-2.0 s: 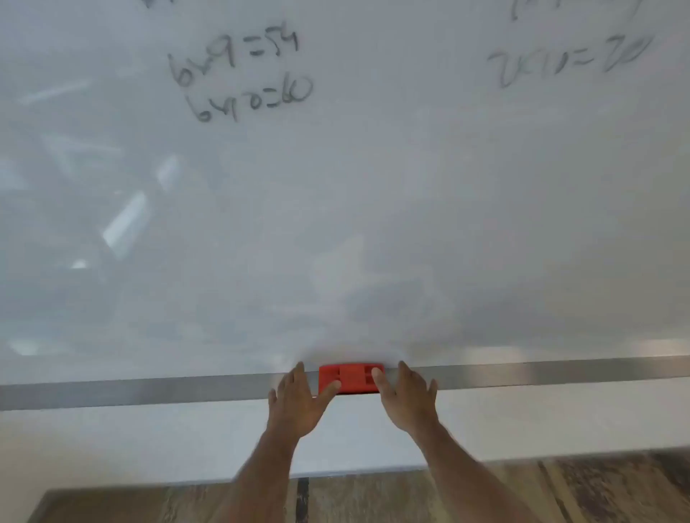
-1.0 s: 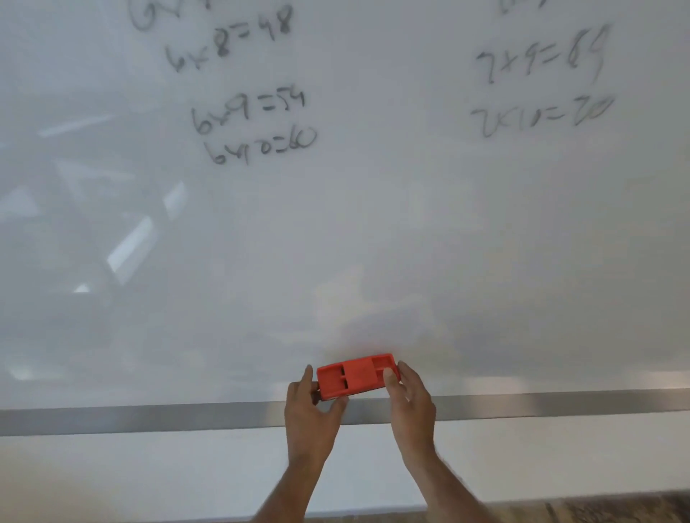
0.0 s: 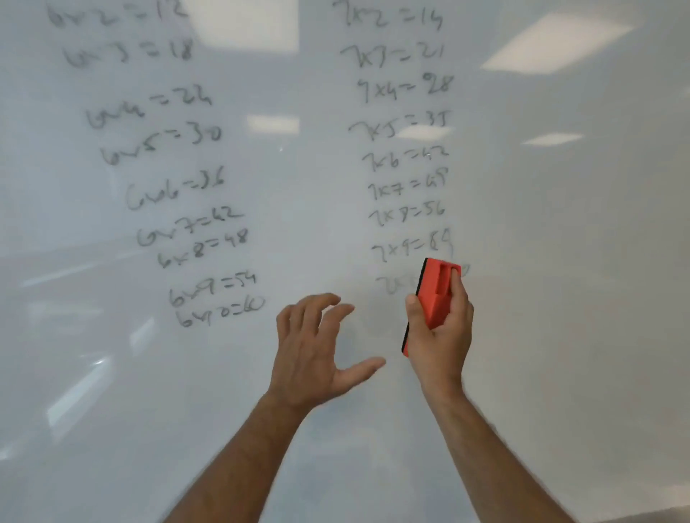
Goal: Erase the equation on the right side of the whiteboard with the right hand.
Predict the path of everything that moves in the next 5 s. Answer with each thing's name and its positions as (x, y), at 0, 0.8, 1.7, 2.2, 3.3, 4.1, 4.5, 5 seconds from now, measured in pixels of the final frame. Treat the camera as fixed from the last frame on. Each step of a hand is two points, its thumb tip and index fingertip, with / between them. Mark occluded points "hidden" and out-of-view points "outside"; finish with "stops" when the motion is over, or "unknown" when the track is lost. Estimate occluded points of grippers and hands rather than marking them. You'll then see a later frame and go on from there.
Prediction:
red whiteboard eraser: (432, 306) (476, 151) (389, 210) (373, 163) (449, 181) (489, 234) (356, 303) (440, 228)
left hand: (381, 354)/(346, 309) (324, 115)/(295, 73) (319, 119)/(295, 73) (318, 120)/(294, 74) (317, 128)/(298, 83) (319, 137)/(300, 93) stops
right hand: (411, 297)/(452, 269) (461, 154)/(490, 126) (390, 222)/(374, 204) (369, 178)/(357, 154) (435, 191)/(446, 165) (471, 237)/(488, 219) (346, 317)/(339, 290) (430, 238)/(432, 212)

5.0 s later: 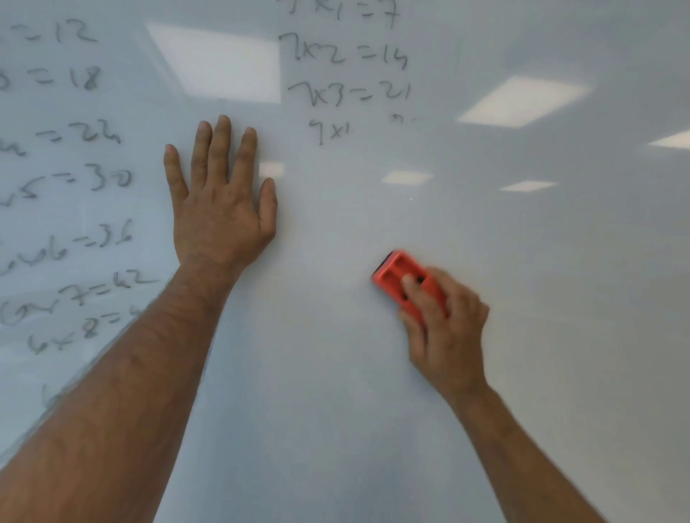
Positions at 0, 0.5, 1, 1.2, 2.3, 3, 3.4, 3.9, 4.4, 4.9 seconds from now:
red whiteboard eraser: (418, 293) (359, 253) (462, 97) (356, 186) (377, 19) (305, 87) (338, 97) outside (418, 7) (269, 132)
left hand: (263, 181)/(239, 128) (262, 171)/(240, 124) (254, 119)/(231, 80) (251, 101)/(228, 63) (241, 48)/outside (222, 43)/outside (220, 40)/outside (221, 44)/outside (214, 38)/outside (268, 114)/(240, 46)
right hand: (406, 304)/(407, 273) (353, 266)/(342, 240) (442, 104)/(458, 67) (354, 201)/(338, 175) (365, 31)/outside (302, 107)/(288, 71) (331, 114)/(321, 79) (279, 11)/outside (404, 17)/outside (277, 162)/(264, 109)

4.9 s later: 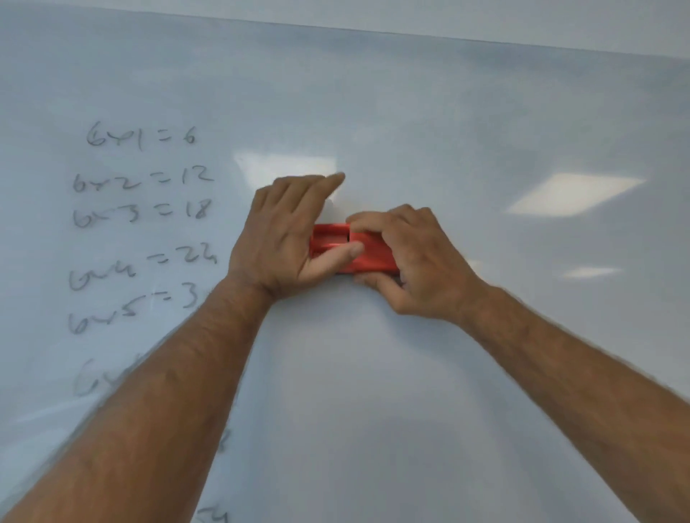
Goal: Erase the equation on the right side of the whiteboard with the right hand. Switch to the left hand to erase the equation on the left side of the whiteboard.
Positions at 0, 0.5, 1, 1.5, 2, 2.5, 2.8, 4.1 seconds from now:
red whiteboard eraser: (354, 249) (300, 204) (24, 193) (246, 255) (38, 166) (81, 112) (193, 146) (200, 438)
left hand: (358, 235)/(333, 177) (289, 233)/(257, 173) (46, 214)/outside (230, 282)/(220, 221) (53, 193)/outside (94, 132)/(36, 94) (188, 169)/(161, 115) (169, 459)/(193, 390)
right hand: (358, 276)/(350, 228) (349, 243)/(386, 167) (312, 252)/(343, 205) (314, 250)/(345, 205) (307, 250)/(345, 207) (299, 251)/(345, 210) (297, 251)/(343, 209) (306, 255)/(341, 211)

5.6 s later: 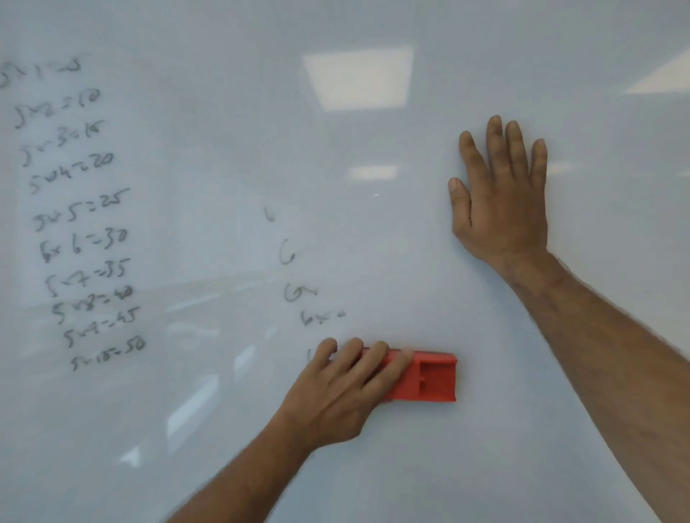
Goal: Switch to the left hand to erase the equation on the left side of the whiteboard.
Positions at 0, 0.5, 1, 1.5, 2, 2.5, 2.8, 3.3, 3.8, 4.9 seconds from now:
red whiteboard eraser: (408, 375) (248, 126) (356, 324) (341, 404) (340, 341) (397, 392) (291, 268) (114, 150) (72, 142) outside
left hand: (376, 382)/(398, 344) (246, 156)/(212, 108) (331, 350)/(339, 298) (302, 404)/(331, 373) (335, 371)/(310, 329) (360, 394)/(386, 363) (279, 287)/(265, 245) (117, 174)/(76, 144) (81, 164)/(38, 138) (6, 189)/outside
right hand: (460, 177)/(475, 132) (460, 177)/(476, 132) (460, 179)/(477, 132) (462, 176)/(478, 132) (461, 177)/(478, 132) (457, 178)/(474, 132) (453, 181)/(471, 137) (295, 211)/(314, 168) (299, 210)/(317, 167) (293, 213)/(308, 168)

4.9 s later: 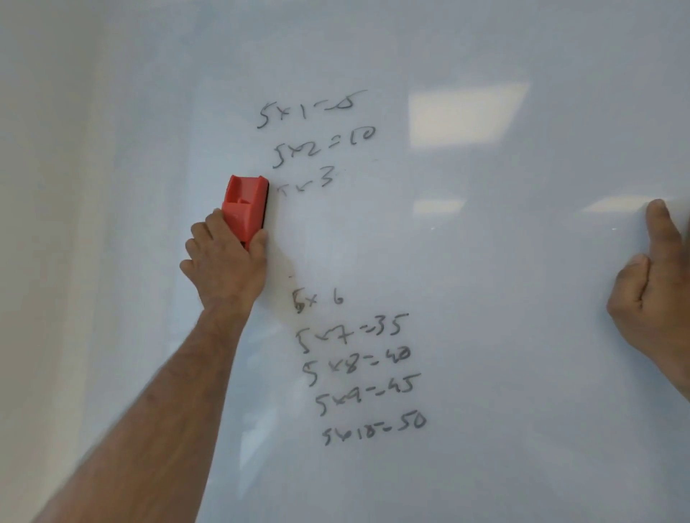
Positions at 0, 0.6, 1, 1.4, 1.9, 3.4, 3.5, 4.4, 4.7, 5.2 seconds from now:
red whiteboard eraser: (244, 213) (430, 319) (348, 304) (245, 297) (346, 403) (384, 319) (393, 368) (308, 201) (251, 117) (274, 94)
left hand: (259, 231)/(215, 218) (415, 346)/(394, 297) (342, 330)/(318, 286) (262, 312)/(218, 294) (347, 430)/(323, 380) (373, 345)/(366, 293) (373, 382)/(381, 336) (296, 217)/(301, 170) (250, 143)/(230, 96) (287, 114)/(253, 97)
right hand: (635, 267)/(655, 211) (632, 264)/(644, 212) (591, 277)/(600, 231) (637, 259)/(639, 261) (622, 246)/(628, 248) (644, 257)/(663, 214) (635, 258)/(654, 216) (458, 279)/(480, 232) stops

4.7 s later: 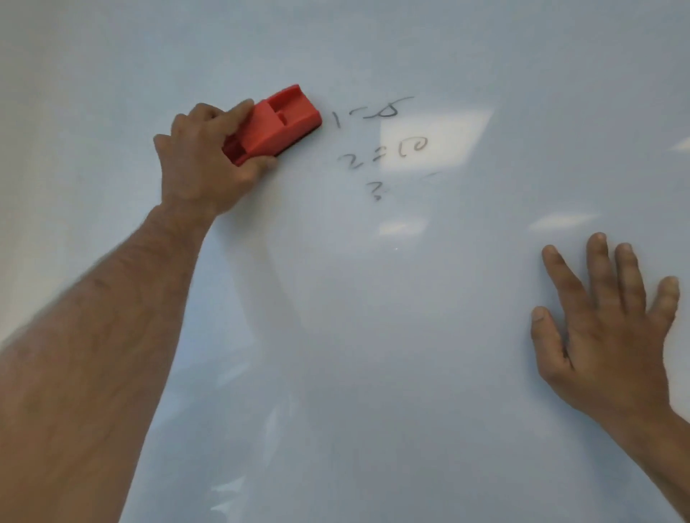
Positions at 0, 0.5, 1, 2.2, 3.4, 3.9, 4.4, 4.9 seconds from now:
red whiteboard eraser: (272, 126) (302, 100) (530, 141) (483, 132) (220, 157) (432, 161) (473, 304) outside
left hand: (272, 158)/(244, 101) (320, 123)/(273, 103) (515, 175)/(496, 110) (488, 168)/(450, 114) (246, 173)/(195, 165) (439, 192)/(397, 139) (461, 338)/(442, 273) outside
right hand: (545, 313)/(559, 255) (545, 313)/(560, 255) (541, 311)/(554, 253) (543, 312)/(558, 256) (545, 311)/(561, 255) (544, 312)/(560, 256) (596, 328)/(603, 276) outside

